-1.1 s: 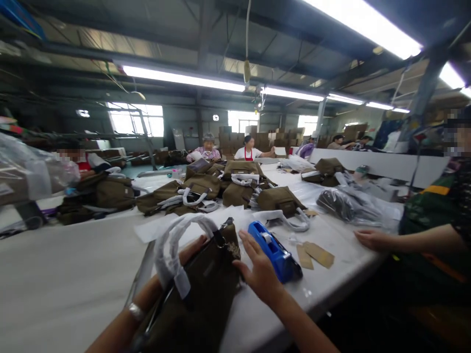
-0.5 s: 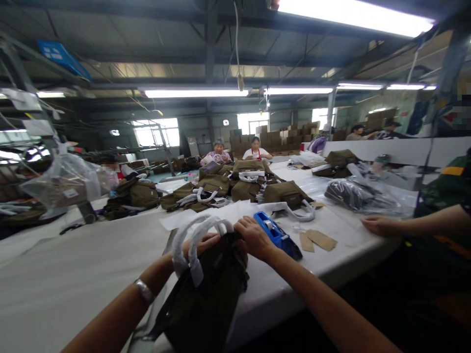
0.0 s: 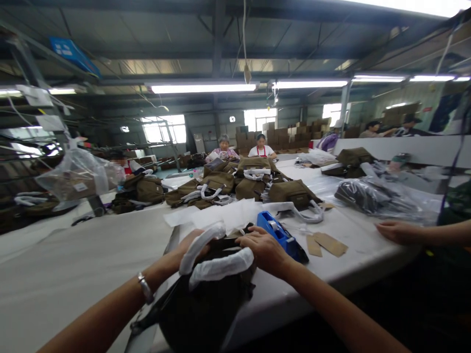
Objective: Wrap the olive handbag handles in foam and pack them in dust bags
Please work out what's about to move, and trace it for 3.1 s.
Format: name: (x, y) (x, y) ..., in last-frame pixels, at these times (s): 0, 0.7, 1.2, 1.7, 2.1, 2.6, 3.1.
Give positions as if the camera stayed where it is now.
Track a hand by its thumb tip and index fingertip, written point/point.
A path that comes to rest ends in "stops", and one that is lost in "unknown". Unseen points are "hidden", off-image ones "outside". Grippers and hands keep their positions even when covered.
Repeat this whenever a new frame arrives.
olive handbag with foam-wrapped handles: (206, 294) (211, 279) (214, 272) stops
left hand: (210, 241)/(216, 243) (196, 197)/(197, 211) (215, 246)/(220, 250) (238, 267)/(236, 263) (226, 279)/(236, 274) (160, 223)/(160, 218) (197, 269)/(199, 242)
right hand: (246, 248)/(239, 250) (251, 262)/(243, 259) (249, 279)/(242, 272) (246, 276)/(242, 269) (247, 275)/(242, 268) (251, 270)/(246, 268) (244, 258)/(231, 246)

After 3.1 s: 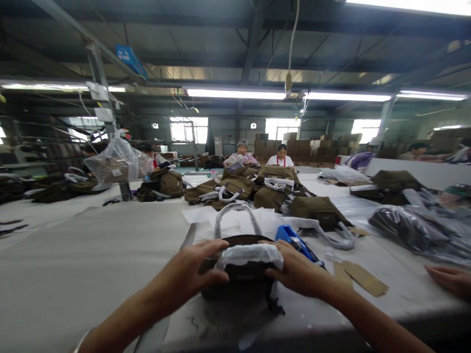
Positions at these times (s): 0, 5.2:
olive handbag with foam-wrapped handles: (241, 279) (254, 262)
left hand: (225, 274)/(227, 245) (142, 302)/(138, 288)
right hand: (271, 273)/(256, 256) (231, 351)/outside

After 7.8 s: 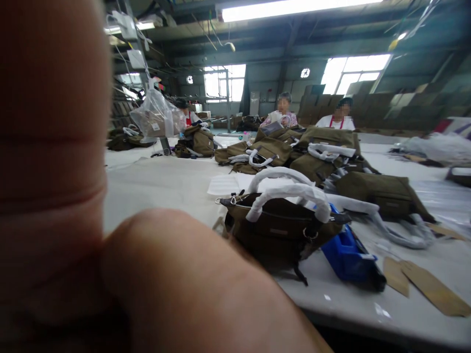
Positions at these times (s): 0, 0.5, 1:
large off-white paper sheet: (158, 188) (150, 194) (136, 203)

